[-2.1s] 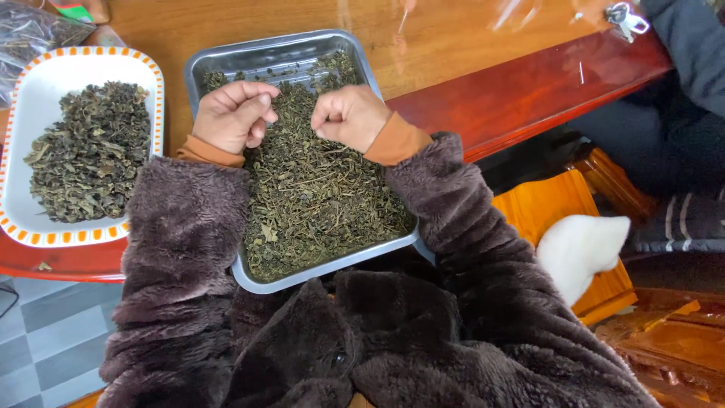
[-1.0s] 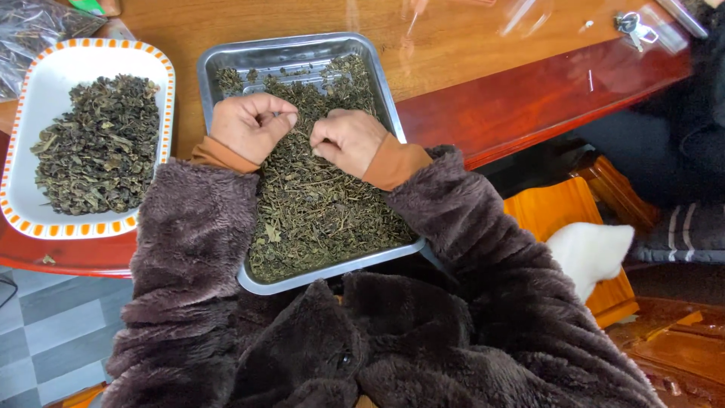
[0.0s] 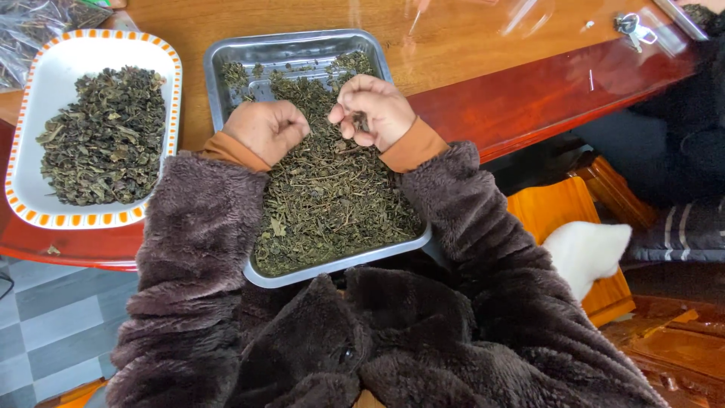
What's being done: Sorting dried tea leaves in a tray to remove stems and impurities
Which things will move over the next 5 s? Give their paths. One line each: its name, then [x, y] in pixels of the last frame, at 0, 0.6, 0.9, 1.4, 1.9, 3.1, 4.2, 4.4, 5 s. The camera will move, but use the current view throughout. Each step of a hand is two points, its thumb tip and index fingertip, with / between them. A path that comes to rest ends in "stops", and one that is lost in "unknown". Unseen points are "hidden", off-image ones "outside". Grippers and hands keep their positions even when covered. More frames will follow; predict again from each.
small bunch of dried tea leaves: [276, 122] [247, 104] [252, 105] hidden hidden hidden [275, 112] [274, 112] [281, 120]
left hand: [303, 124]/[310, 126] [260, 77]/[257, 68] [258, 80]/[271, 78] [310, 127]/[310, 118] [306, 121]/[307, 111] [327, 152]/[323, 131] [288, 118]/[293, 111] [287, 115]/[293, 111] [294, 123]/[300, 118]
right hand: [341, 98]/[340, 102] [297, 146]/[297, 142] [318, 98]/[323, 107] [360, 130]/[357, 126] [327, 117]/[325, 122] [345, 110]/[336, 105] [322, 121]/[326, 127] [331, 117]/[342, 124] [331, 132]/[332, 133]

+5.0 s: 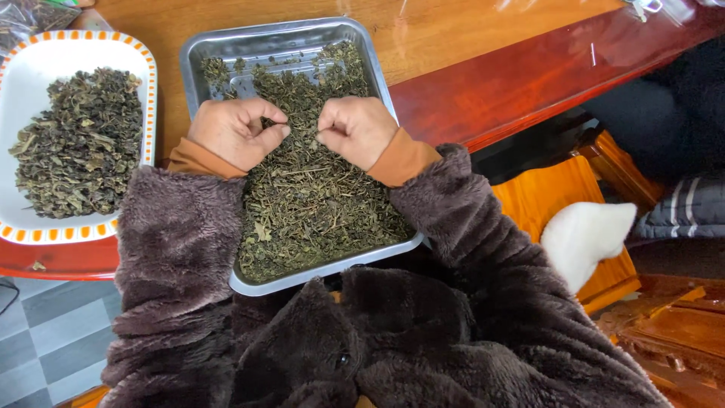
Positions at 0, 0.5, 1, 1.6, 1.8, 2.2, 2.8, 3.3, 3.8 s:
small bunch of dried tea leaves: hidden hidden hidden [324, 128] [328, 111] [338, 110] [346, 106] hidden hidden
left hand: [280, 125]/[286, 119] [290, 131]/[295, 125] [305, 165]/[301, 139] [284, 133]/[281, 124] [279, 124]/[276, 122] [284, 136]/[278, 129] [280, 134]/[280, 135] [272, 118]/[273, 115] [281, 120]/[279, 123]
right hand: [320, 132]/[321, 132] [322, 115]/[322, 121] [341, 155]/[332, 139] [317, 137]/[320, 129] [310, 122]/[317, 115] [308, 114]/[325, 124] [312, 106]/[326, 120] [335, 133]/[332, 137] [307, 152]/[313, 139]

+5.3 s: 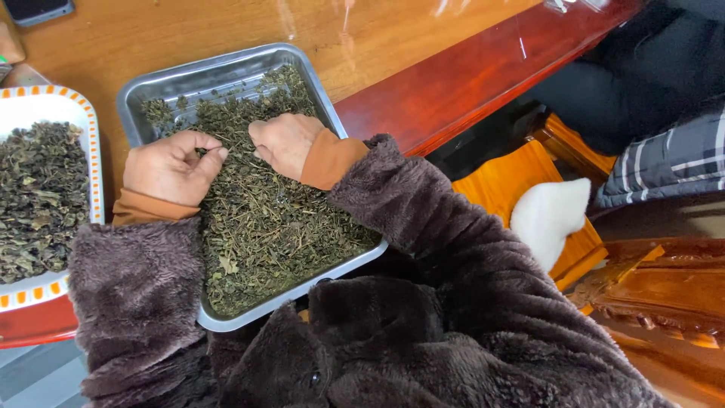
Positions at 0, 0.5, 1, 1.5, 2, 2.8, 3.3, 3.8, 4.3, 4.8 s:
small bunch of dried tea leaves: hidden hidden [281, 140] [280, 118] [284, 135] [286, 136] [277, 137] [269, 138] [281, 136] [294, 133]
small bunch of dried tea leaves: [199, 152] hidden hidden hidden hidden hidden [168, 144] [172, 145] [174, 146] hidden
left hand: [223, 151]/[220, 150] [236, 168]/[231, 162] [232, 170]/[231, 171] [239, 164]/[237, 161] [234, 171]/[230, 172] [217, 146]/[216, 152] [190, 132]/[191, 136] [190, 135]/[192, 137] [193, 137]/[194, 137] [201, 135]/[198, 139]
right hand: [256, 148]/[265, 142] [252, 132]/[258, 137] [260, 118]/[265, 125] [259, 129]/[260, 128] [263, 115]/[254, 119] [263, 96]/[251, 119] [241, 158]/[232, 155] [265, 150]/[258, 150] [232, 147]/[242, 154] [258, 117]/[265, 123]

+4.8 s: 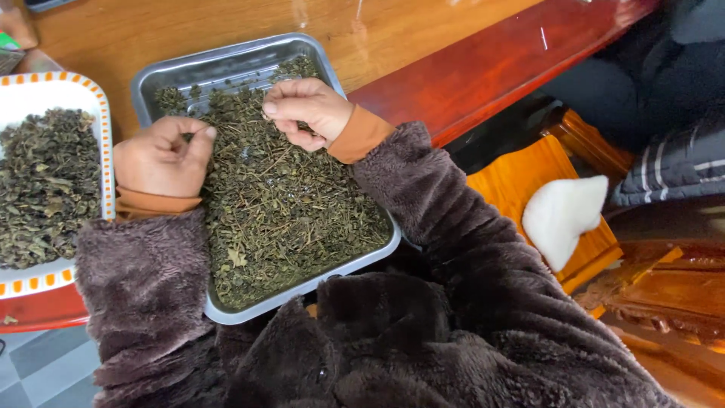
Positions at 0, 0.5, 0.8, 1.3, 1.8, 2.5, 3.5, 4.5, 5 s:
small bunch of dried tea leaves: [302, 126] [301, 128] hidden hidden hidden [311, 161] hidden hidden hidden
left hand: [208, 126]/[206, 130] [205, 134]/[185, 151] [246, 154]/[225, 178] [234, 143]/[234, 141] [251, 164]/[248, 157] [243, 161]/[242, 169] [208, 128]/[214, 142] [260, 193]/[254, 199] [258, 198]/[264, 197]
right hand: [266, 109]/[273, 115] [282, 118]/[274, 114] [259, 128]/[256, 134] [269, 155]/[267, 150] [278, 115]/[283, 122] [303, 174]/[300, 172] [291, 184]/[289, 190] [300, 202]/[300, 212] [281, 167]/[286, 179]

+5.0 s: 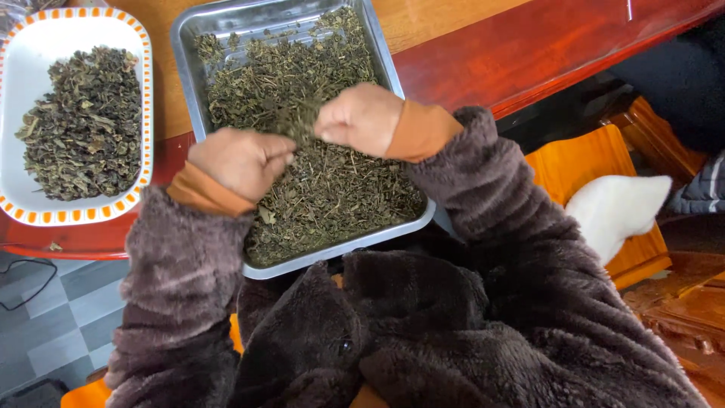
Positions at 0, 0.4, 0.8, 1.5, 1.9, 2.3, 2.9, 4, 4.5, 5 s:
small bunch of dried tea leaves: hidden hidden hidden [320, 132] [330, 120] [338, 108] hidden [309, 94] [306, 92] [304, 90]
left hand: [293, 161]/[299, 161] [273, 107]/[285, 108] [270, 107]/[275, 107] [273, 127]/[277, 120] [249, 106]/[252, 98] [230, 147]/[230, 140] [250, 95]/[250, 90] [267, 102]/[270, 73] [269, 109]/[278, 100] [285, 119]/[287, 103]
right hand: [319, 132]/[323, 144] [312, 134]/[307, 141] [311, 130]/[311, 137] [320, 131]/[313, 129] [319, 127]/[319, 127] [331, 115]/[323, 106] [327, 126]/[321, 119] [310, 103]/[298, 98] [310, 91]/[311, 95] [307, 93]/[295, 83]

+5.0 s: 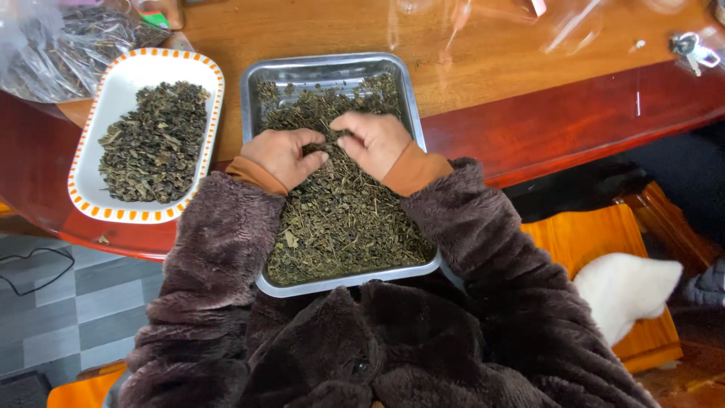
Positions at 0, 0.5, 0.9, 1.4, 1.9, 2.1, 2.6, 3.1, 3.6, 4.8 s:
small bunch of dried tea leaves: [341, 134] [353, 137] [363, 139] hidden hidden hidden [400, 121] hidden hidden [385, 153]
small bunch of dried tea leaves: [310, 148] hidden hidden hidden [294, 137] [295, 137] [275, 125] [280, 128] [287, 131] hidden
left hand: [321, 155]/[324, 142] [319, 151]/[327, 143] [315, 144]/[322, 141] [301, 130]/[305, 112] [311, 139]/[314, 136] [316, 140]/[314, 139] [297, 120]/[295, 118] [300, 124]/[299, 124] [304, 128]/[306, 124] [322, 159]/[330, 154]
right hand: [344, 137]/[334, 128] [339, 144]/[341, 150] [339, 141]/[335, 136] [333, 152]/[329, 158] [355, 124]/[357, 122] [337, 150]/[345, 147] [382, 92]/[382, 100] [407, 114]/[389, 101] [348, 124]/[337, 125] [362, 129]/[352, 143]

